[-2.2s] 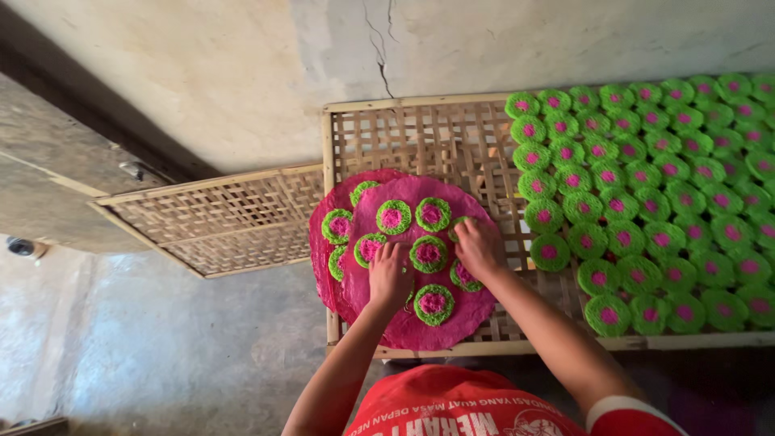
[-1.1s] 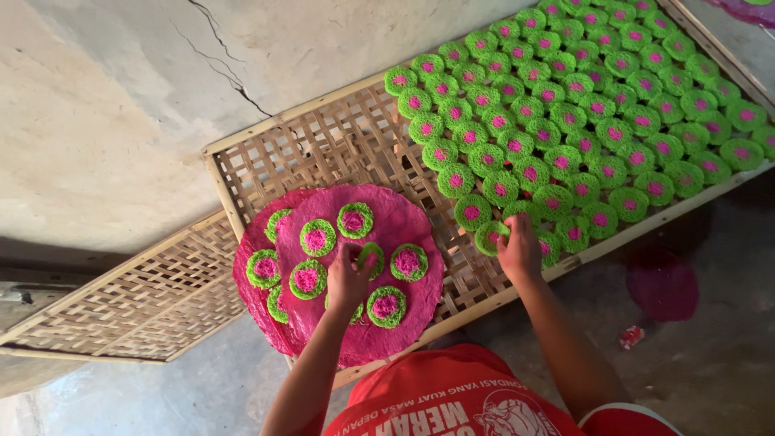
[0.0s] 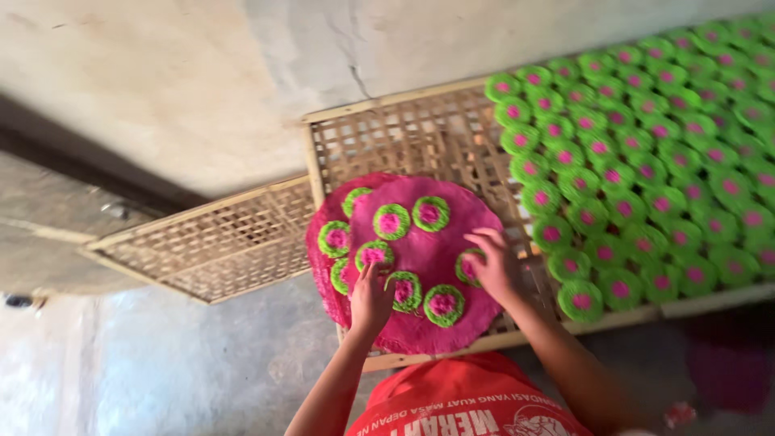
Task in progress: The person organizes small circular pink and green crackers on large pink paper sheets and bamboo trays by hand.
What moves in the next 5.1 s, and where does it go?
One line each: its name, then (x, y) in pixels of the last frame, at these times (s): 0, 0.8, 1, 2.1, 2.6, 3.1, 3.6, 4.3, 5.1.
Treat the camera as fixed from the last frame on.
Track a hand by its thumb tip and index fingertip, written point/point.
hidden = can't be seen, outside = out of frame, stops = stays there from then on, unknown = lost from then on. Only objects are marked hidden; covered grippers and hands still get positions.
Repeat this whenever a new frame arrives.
pink round paper sheet: (424, 264) (424, 264) (424, 264) (424, 264) (424, 264) (424, 264) (407, 259) (402, 255) (402, 255)
green and pink cracker: (431, 213) (471, 118) (477, 117) (488, 112) stops
green and pink cracker: (391, 222) (400, 242) (403, 242) (447, 127) (458, 119) stops
green and pink cracker: (374, 258) (374, 258) (374, 258) (377, 286) (410, 195) (420, 128) (427, 127) stops
green and pink cracker: (472, 266) (472, 266) (472, 266) (472, 266) (472, 266) (472, 266) (428, 257) (424, 168) (399, 132)
green and pink cracker: (403, 292) (403, 292) (403, 292) (403, 292) (403, 292) (403, 292) (403, 292) (373, 274) (323, 185)
left hand: (393, 278)/(385, 265) (396, 249)/(382, 242) (403, 244)/(395, 241) (377, 293)/(361, 275) (392, 236)/(372, 226) (364, 263)/(359, 262) (359, 256)/(340, 232) (387, 284)/(376, 281) (350, 205)/(331, 194)
right hand: (463, 253)/(466, 233) (477, 117)/(477, 110) (484, 113)/(485, 100) (450, 124)/(449, 103) (411, 188)/(410, 187) (424, 128)/(418, 106) (420, 255)/(412, 243) (433, 163)/(428, 158) (353, 188)/(349, 198)

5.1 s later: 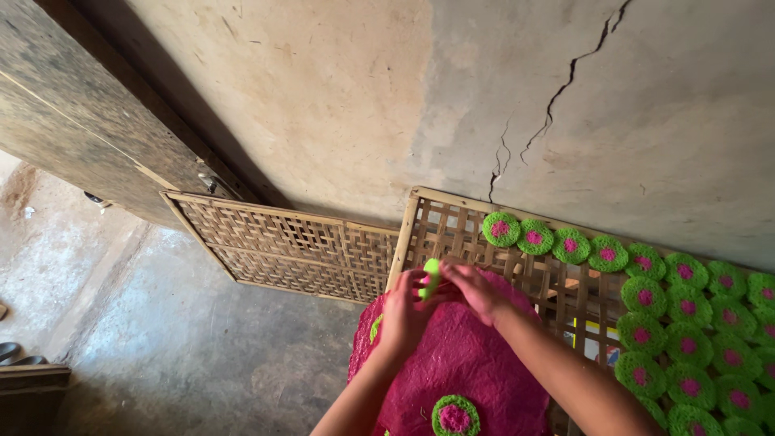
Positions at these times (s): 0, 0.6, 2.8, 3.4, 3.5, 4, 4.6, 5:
pink round paper sheet: (458, 361) (458, 361) (677, 396) (733, 429) stops
green and pink cracker: (430, 279) (462, 220) (478, 217) stops
green and pink cracker: hidden hidden (492, 343) (493, 349) (524, 366) (601, 282) (613, 282) (613, 282)
green and pink cracker: (437, 307) (437, 307) (437, 307) (437, 307) (437, 307) (441, 311) (529, 338) (562, 279)
green and pink cracker: (377, 327) (377, 327) (377, 327) (377, 327) (377, 327) (377, 327) (377, 327) (391, 332)
left hand: (440, 299)/(425, 277) (414, 417)/(409, 384) (459, 343)/(455, 324) (503, 344)/(489, 335) (522, 367)/(508, 356) (441, 313)/(421, 290) (532, 351)/(521, 332) (395, 346)/(383, 321)
right hand: (443, 271)/(433, 276) (467, 226)/(470, 202) outside (608, 401)/(595, 388) (561, 375)/(535, 372) (603, 281)/(614, 264) (536, 313)/(517, 312) (563, 274)/(570, 260)

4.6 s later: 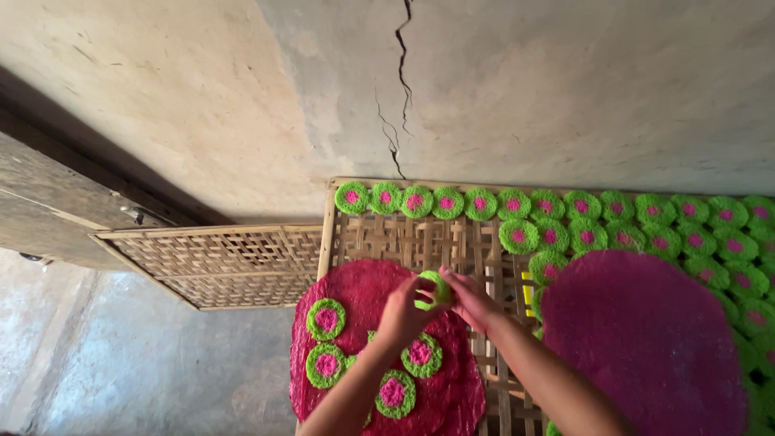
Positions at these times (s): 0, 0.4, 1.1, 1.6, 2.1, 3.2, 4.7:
green and pink cracker: (432, 291) (474, 240) (489, 226) stops
green and pink cracker: (326, 319) (326, 318) (409, 268) (448, 228) (456, 224) stops
green and pink cracker: (326, 365) (326, 365) (326, 365) (329, 354) (377, 308) (425, 221) (425, 221)
green and pink cracker: (373, 350) (373, 350) (373, 350) (373, 350) (373, 350) (363, 340) (403, 322)
green and pink cracker: (420, 355) (420, 355) (420, 355) (420, 355) (420, 355) (420, 355) (434, 342)
left hand: (436, 302)/(427, 288) (323, 326)/(309, 305) (389, 312)/(373, 291) (326, 365)/(314, 349) (361, 335)/(352, 322) (357, 350)/(342, 332) (404, 326)/(397, 306)
right hand: (446, 271)/(433, 275) (479, 237)/(483, 223) (414, 263)/(413, 254) (450, 230)/(448, 211) (387, 292)/(382, 287) (371, 337)/(376, 323) (446, 354)/(440, 337)

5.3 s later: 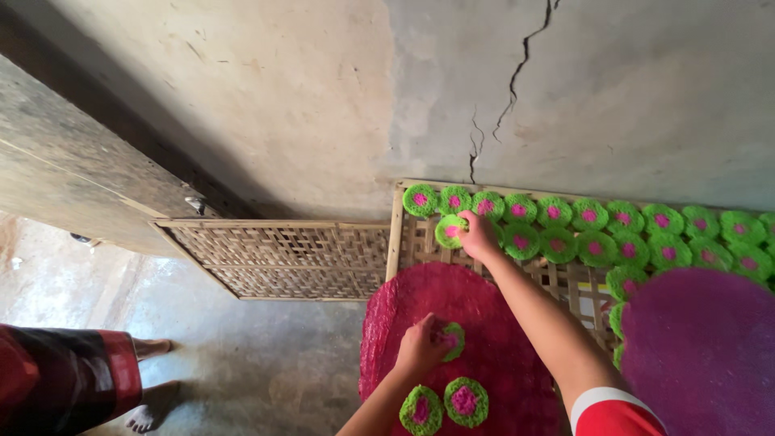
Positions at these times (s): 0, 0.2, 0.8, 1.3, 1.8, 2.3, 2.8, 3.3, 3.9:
dark pink round paper sheet: (451, 354) (451, 354) (435, 348) (445, 348) (440, 344) (433, 339) (431, 327) (443, 327) (431, 338)
green and pink cracker: (449, 342) (423, 317) (405, 227) (417, 213) stops
green and pink cracker: (465, 401) (465, 401) (465, 401) (465, 401) (466, 384) (572, 281) (584, 267) stops
green and pink cracker: (420, 411) (420, 411) (420, 411) (420, 411) (420, 411) (420, 411) (420, 411) (558, 314) (589, 303)
left hand: (451, 340)/(443, 325) (424, 313)/(418, 300) (357, 324)/(350, 308) (363, 375)/(358, 367) (371, 364)/(376, 350) (381, 371)/(381, 357) (379, 353)/(384, 340) (380, 349)/(386, 348) (370, 360)/(375, 351)
right hand: (455, 230)/(460, 214) (449, 228)/(456, 211) (407, 233)/(407, 228) (427, 276)/(427, 271) (456, 393)/(458, 376) (570, 279)/(576, 271) (541, 278)/(546, 274) (551, 309)/(548, 299) (590, 300)/(607, 285)

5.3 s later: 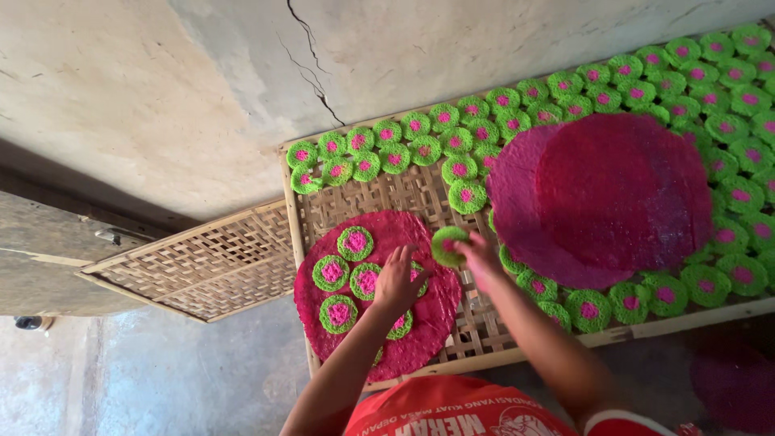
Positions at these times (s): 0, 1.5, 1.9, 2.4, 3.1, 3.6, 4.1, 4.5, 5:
green and pink cracker: (449, 246) (472, 233) stops
green and pink cracker: (413, 279) (480, 265) stops
green and pink cracker: (355, 242) (374, 252) (476, 297) (496, 303) stops
green and pink cracker: (367, 281) (367, 281) (367, 284) (378, 292) (506, 334) stops
green and pink cracker: (397, 322) (397, 322) (397, 322) (397, 322) (395, 331) (435, 298) (428, 182) (417, 181) (417, 181)
green and pink cracker: (331, 272) (331, 272) (331, 272) (331, 272) (331, 272) (331, 272) (332, 282) (358, 259) (393, 188)
left hand: (428, 272)/(415, 249) (381, 258)/(374, 251) (383, 294)/(370, 263) (388, 294)/(378, 291) (393, 333)/(388, 315) (381, 312)/(370, 297) (339, 294)/(323, 288) (378, 259)/(364, 251) (353, 327)/(340, 302)
right hand: (456, 244)/(452, 239) (453, 276)/(454, 263) (482, 301)/(485, 292) (495, 306)/(506, 289) (514, 344)/(529, 322) (447, 292)/(444, 287) (440, 184)/(445, 169) (389, 241)/(385, 252) (418, 185)/(418, 172)

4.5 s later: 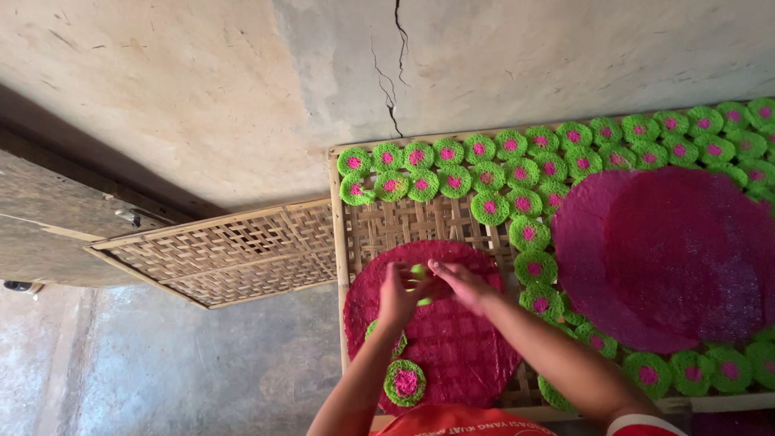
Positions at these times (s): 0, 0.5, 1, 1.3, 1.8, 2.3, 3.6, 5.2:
dark pink round paper sheet: (431, 327) (431, 327) (431, 327) (431, 327) (431, 327) (431, 327) (428, 339) (616, 252)
green and pink cracker: (420, 285) (459, 212) stops
green and pink cracker: (385, 338) (392, 339) (429, 315) (429, 228) (431, 218) (417, 213) (429, 221) (405, 211)
green and pink cracker: (404, 383) (404, 383) (404, 383) (404, 383) (412, 389) (442, 334) (394, 220) (394, 220)
left hand: (423, 280)/(407, 269) (388, 346)/(377, 319) (435, 336)/(423, 326) (404, 382)/(393, 351) (413, 388)/(404, 365) (431, 354)/(420, 342) (357, 348)/(350, 341) (539, 239)/(520, 230)
right hand: (435, 262)/(429, 273) (465, 205)/(466, 192) (431, 311)/(430, 317) (431, 233)/(441, 220) (443, 235)/(445, 219) (447, 325)/(446, 317) (432, 219)/(438, 202) unknown

